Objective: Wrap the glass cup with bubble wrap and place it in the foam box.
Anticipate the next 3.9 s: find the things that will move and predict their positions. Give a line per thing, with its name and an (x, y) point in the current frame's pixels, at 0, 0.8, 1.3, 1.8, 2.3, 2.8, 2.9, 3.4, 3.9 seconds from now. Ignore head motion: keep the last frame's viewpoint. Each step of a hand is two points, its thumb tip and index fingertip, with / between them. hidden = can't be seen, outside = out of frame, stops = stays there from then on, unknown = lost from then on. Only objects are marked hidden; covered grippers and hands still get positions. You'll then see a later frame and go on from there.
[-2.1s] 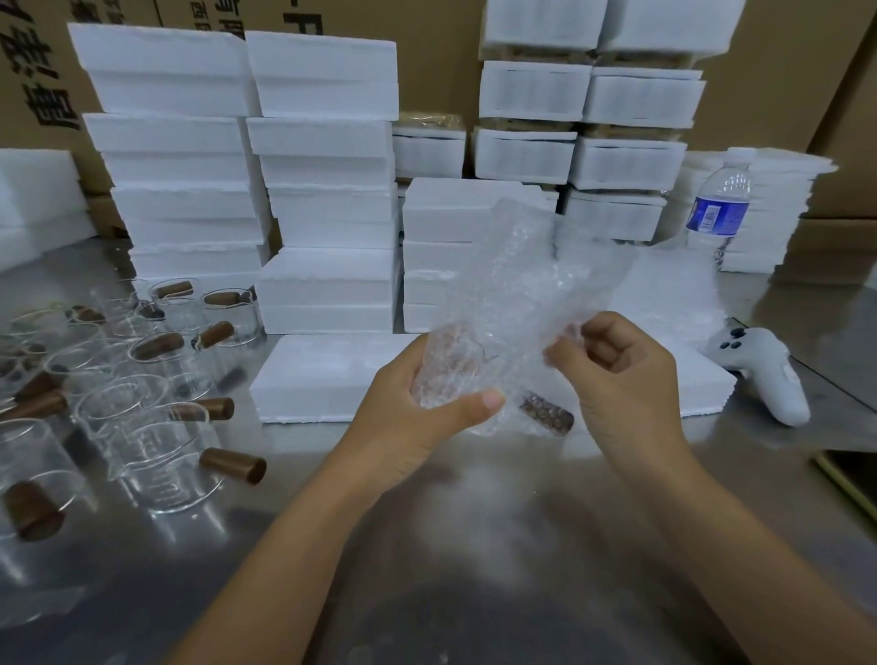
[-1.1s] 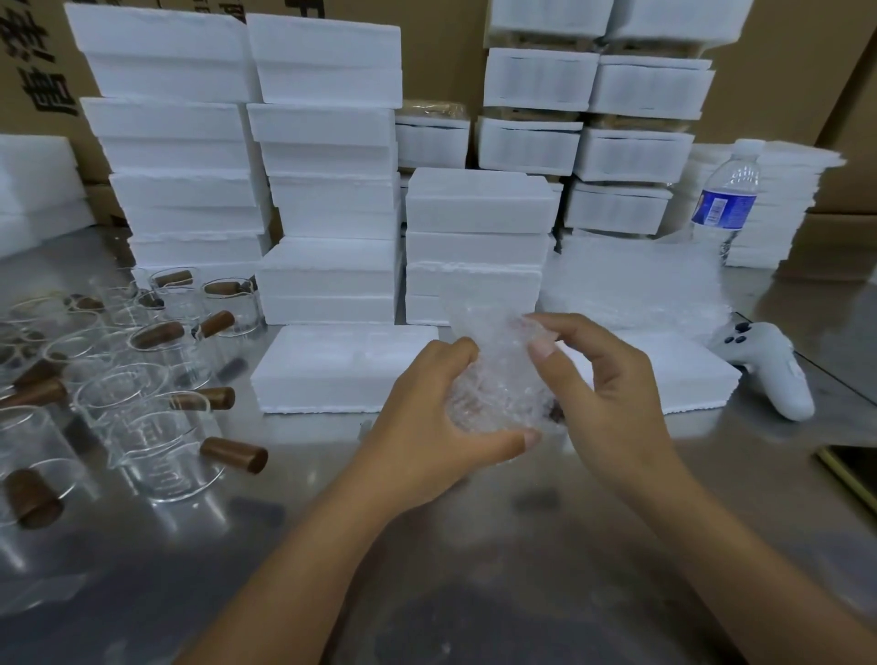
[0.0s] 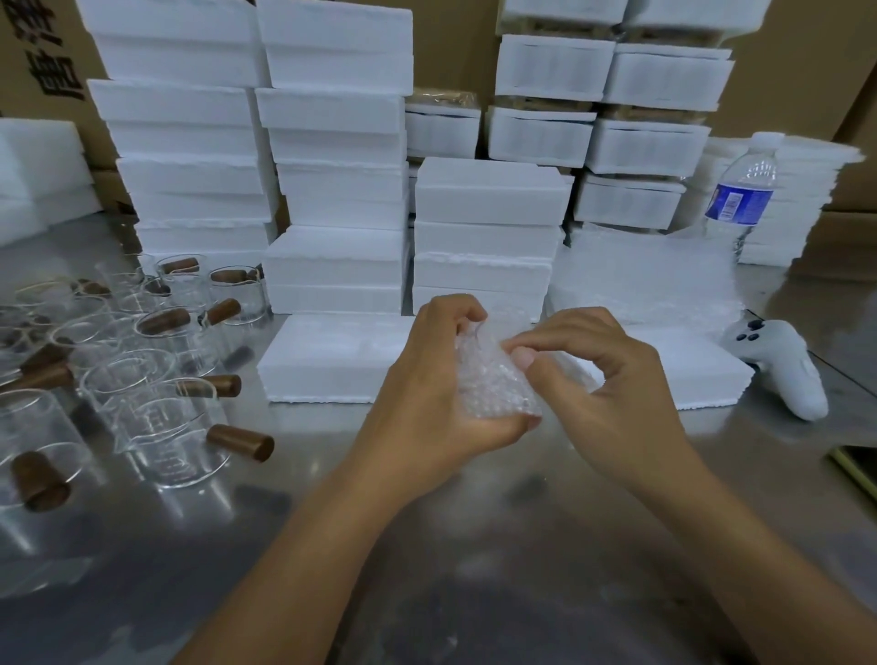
glass cup with wooden handle: (491, 373) (489, 367) (498, 376) (507, 352) (661, 298) (557, 345) (541, 353) (527, 372) (530, 372)
bubble wrap bag: (496, 370) (503, 360) (506, 370) (523, 346) (672, 291) (566, 338) (552, 347) (534, 367) (538, 365)
white foam box base: (678, 367) (678, 367) (678, 367) (678, 367) (678, 367) (626, 410) (614, 413) (576, 420) (576, 418)
left hand: (546, 420)/(505, 320) (543, 397)/(508, 333) (557, 423)/(505, 305) (571, 364)/(498, 303) (608, 406)/(598, 342) (550, 413)/(542, 400) (531, 419)/(524, 406) (511, 432)/(497, 421) (516, 426)/(526, 354)
right hand: (514, 348)/(500, 345) (612, 277)/(540, 294) (524, 347)/(515, 366) (574, 316)/(570, 335) (760, 296)/(747, 297) (624, 308)/(618, 317) (605, 313)/(598, 330) (566, 372)/(584, 368) (582, 348)/(581, 356)

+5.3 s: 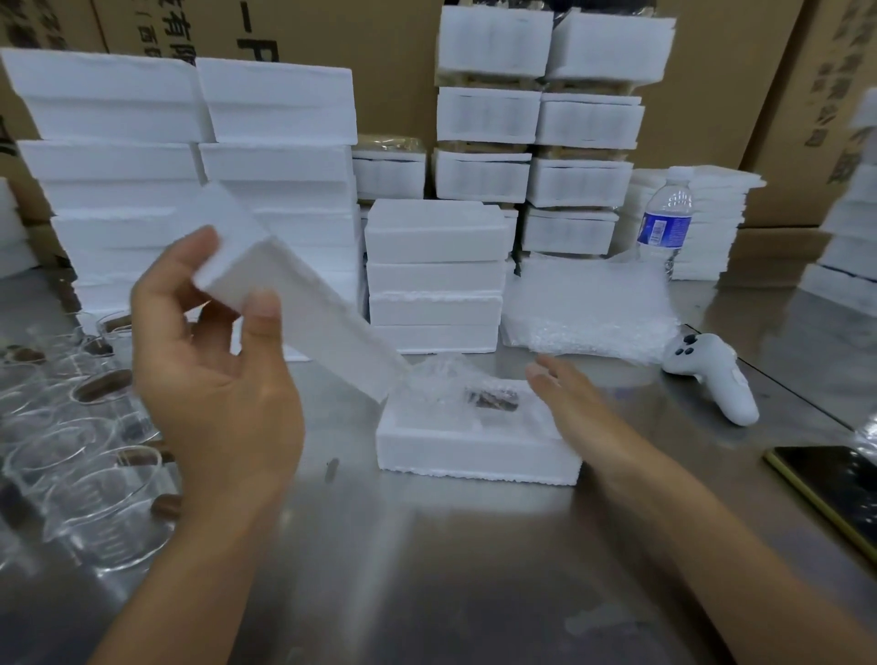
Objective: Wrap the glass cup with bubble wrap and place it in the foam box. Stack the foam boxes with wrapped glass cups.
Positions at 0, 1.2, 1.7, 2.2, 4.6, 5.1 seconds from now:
white foam box base: (480, 439) (480, 439) (480, 439) (479, 454) (431, 192) (431, 192)
white foam box lid: (295, 299) (479, 375) (486, 385) (483, 384) (431, 153) (431, 153)
left hand: (267, 284)/(211, 235) (380, 363)/(388, 362) (389, 372)/(402, 347) (379, 370)/(381, 340) unknown
right hand: (526, 364)/(529, 348) (543, 362)/(546, 329) (539, 371)/(540, 350) (541, 374)/(527, 378) unknown

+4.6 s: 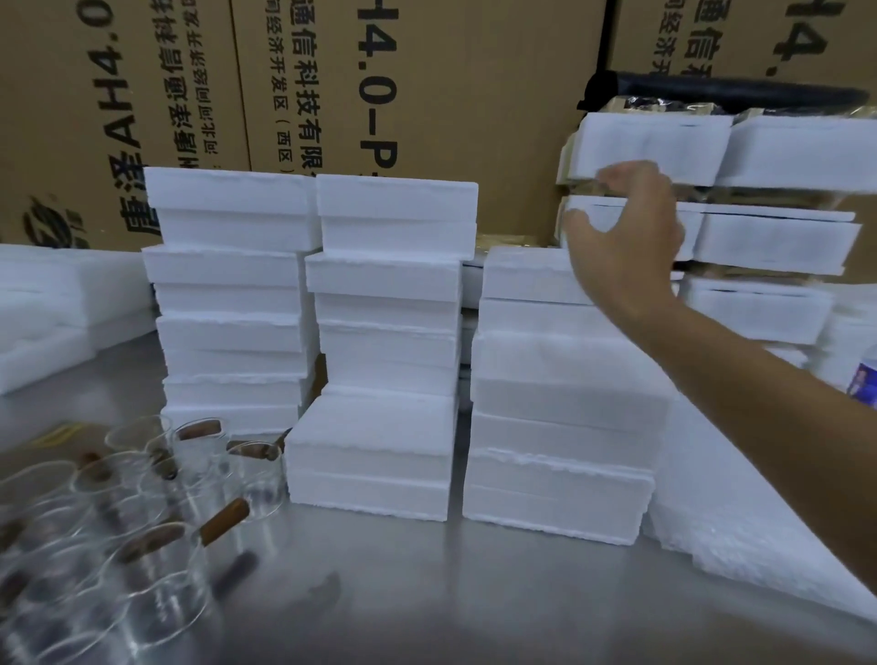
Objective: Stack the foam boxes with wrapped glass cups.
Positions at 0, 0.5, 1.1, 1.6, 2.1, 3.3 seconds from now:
white foam box base: (369, 494) (369, 494) hidden hidden hidden outside
white foam box lid: (371, 436) (371, 436) hidden hidden hidden (503, 563)

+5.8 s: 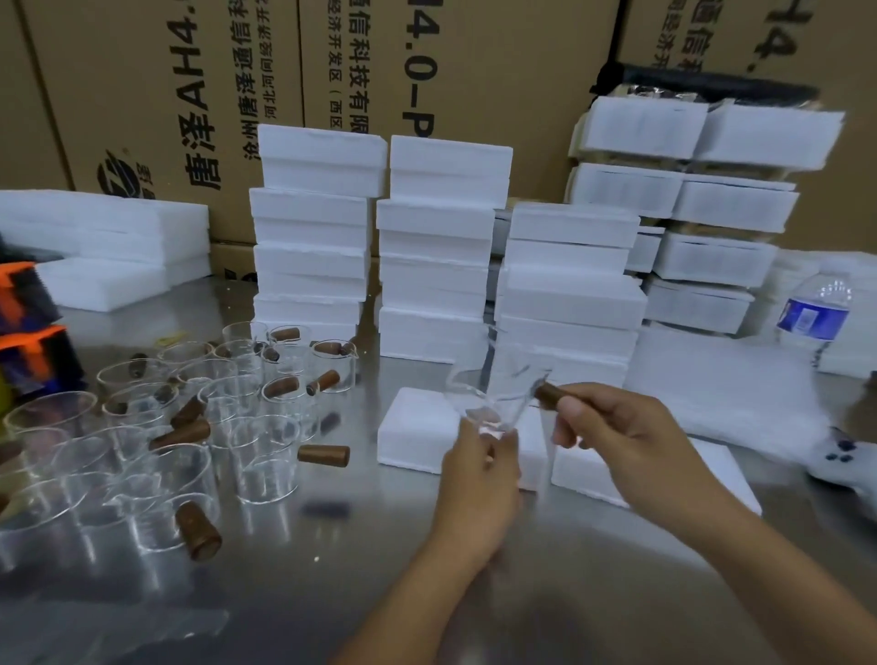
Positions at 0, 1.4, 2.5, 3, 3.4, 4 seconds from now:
glass cup with wooden handle: (489, 388) (523, 443) (518, 402) (452, 360) (515, 391) (595, 405)
bubble wrap bag: hidden (716, 383) (719, 398) (553, 480) (577, 494) (577, 494)
left hand: (497, 420)/(507, 424) (552, 438)/(543, 424) (555, 408)/(557, 396) (450, 354)/(489, 351) (531, 403)/(530, 378) (616, 478)/(543, 387)
right hand: (558, 395)/(535, 411) (710, 394)/(714, 374) (669, 431)/(666, 437) (570, 510)/(555, 512) (634, 458)/(638, 401) (656, 441)/(634, 428)

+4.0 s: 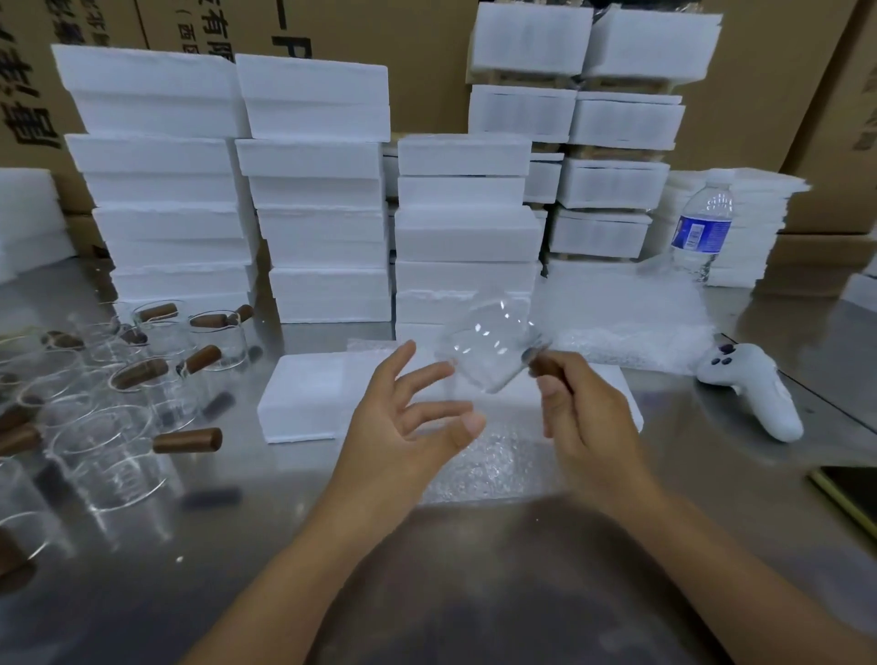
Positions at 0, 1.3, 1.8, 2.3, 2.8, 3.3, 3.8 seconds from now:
glass cup with wooden handle: (489, 343) (576, 292) (519, 338) (523, 333) (465, 384) (451, 392) (474, 376)
bubble wrap bag: (459, 439) (454, 417) (420, 376) (426, 378) (405, 477) (394, 442) (397, 392)
left hand: (492, 416)/(421, 330) (441, 421)/(424, 445) (412, 382)/(411, 398) (411, 380)/(418, 396) (449, 404)/(435, 383) (437, 360)/(434, 363) (502, 403)/(496, 396)
right hand: (541, 370)/(523, 361) (600, 343)/(583, 356) (576, 362)/(569, 362) (582, 360)/(575, 358) (520, 396)/(504, 394) (492, 416)/(482, 411) (493, 409)/(480, 443)

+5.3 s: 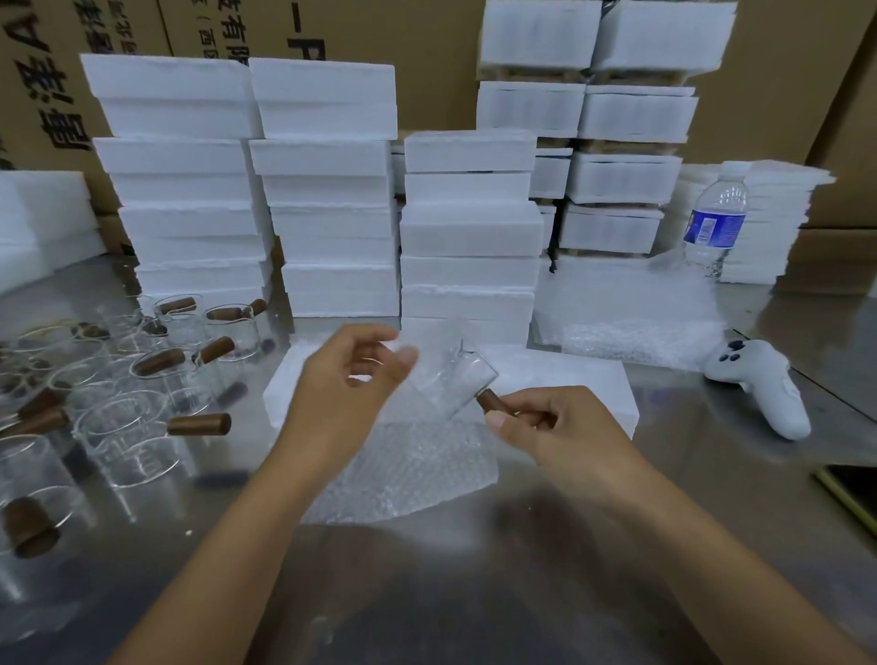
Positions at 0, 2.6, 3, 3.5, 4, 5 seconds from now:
glass cup with wooden handle: (452, 374) (421, 371) (405, 365) (412, 359) (466, 394) (447, 373)
bubble wrap bag: (404, 439) (503, 392) (467, 318) (493, 327) (534, 370) (487, 331)
left hand: (412, 345)/(401, 334) (412, 355)/(444, 349) (400, 359)/(412, 317) (436, 367)/(427, 320) (494, 425)/(478, 361) (453, 369)/(445, 328)
right hand: (484, 408)/(482, 417) (599, 305)/(570, 314) (502, 372)/(495, 360) (570, 328)/(550, 343) (583, 317)/(558, 336) (523, 359)/(512, 366)

